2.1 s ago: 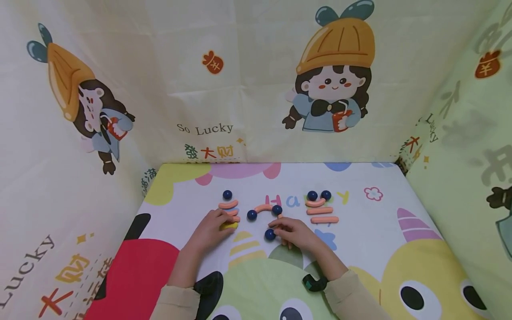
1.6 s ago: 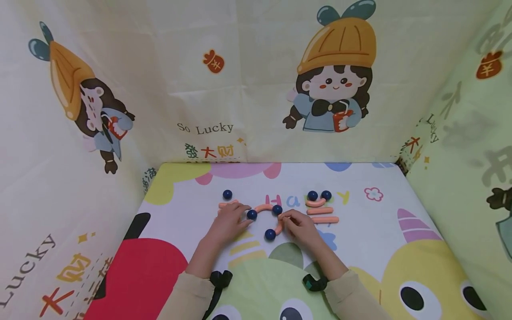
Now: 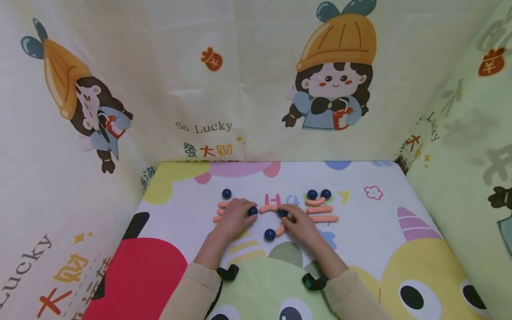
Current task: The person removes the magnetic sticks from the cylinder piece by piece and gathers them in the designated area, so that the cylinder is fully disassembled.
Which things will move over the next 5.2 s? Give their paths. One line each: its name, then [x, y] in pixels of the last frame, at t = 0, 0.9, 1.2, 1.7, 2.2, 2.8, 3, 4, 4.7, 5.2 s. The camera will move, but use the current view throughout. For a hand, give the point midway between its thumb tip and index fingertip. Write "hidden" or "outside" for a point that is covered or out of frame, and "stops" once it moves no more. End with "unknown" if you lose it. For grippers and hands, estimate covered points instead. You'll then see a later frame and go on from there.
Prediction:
dark blue magnetic ball: [253, 211] [219, 193] [217, 194] [219, 194] stops
dark blue magnetic ball: [270, 235] [270, 235] [270, 235] [270, 235] [270, 235] [270, 235] [270, 235] [269, 235] [266, 233] [250, 216]
left hand: [256, 212] [221, 193] [219, 193] [221, 193] [221, 193] [230, 197] [244, 208] [274, 238] [270, 237] [252, 219]

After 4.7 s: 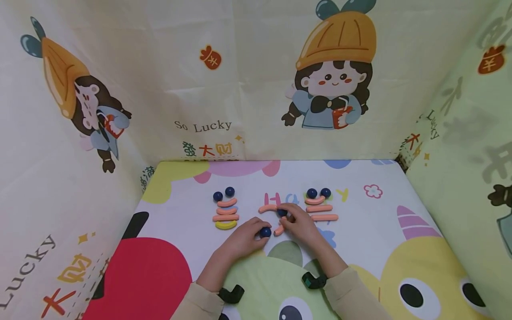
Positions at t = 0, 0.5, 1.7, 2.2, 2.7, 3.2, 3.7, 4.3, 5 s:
dark blue magnetic ball: [266, 232] [250, 215] [211, 200] stops
curved pink magnetic stick: [268, 207] [268, 207] [268, 207] [268, 207] [268, 207] [268, 207] [268, 207] [267, 207] [253, 206]
left hand: [270, 236] [252, 218] [212, 200] [212, 200] [225, 198] [259, 208] [265, 209] [266, 209] [249, 209]

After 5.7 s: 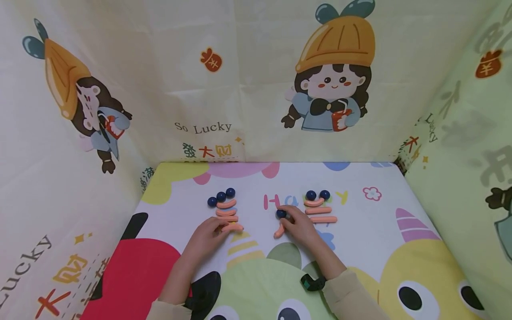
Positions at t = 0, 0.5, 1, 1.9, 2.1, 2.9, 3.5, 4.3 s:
curved pink magnetic stick: [281, 229] [281, 229] [281, 229] [281, 229] [280, 228] [279, 228] [266, 229] [233, 243]
left hand: [233, 228] [223, 237] [224, 236] [278, 237] [278, 236] [278, 235] [262, 236] [227, 246]

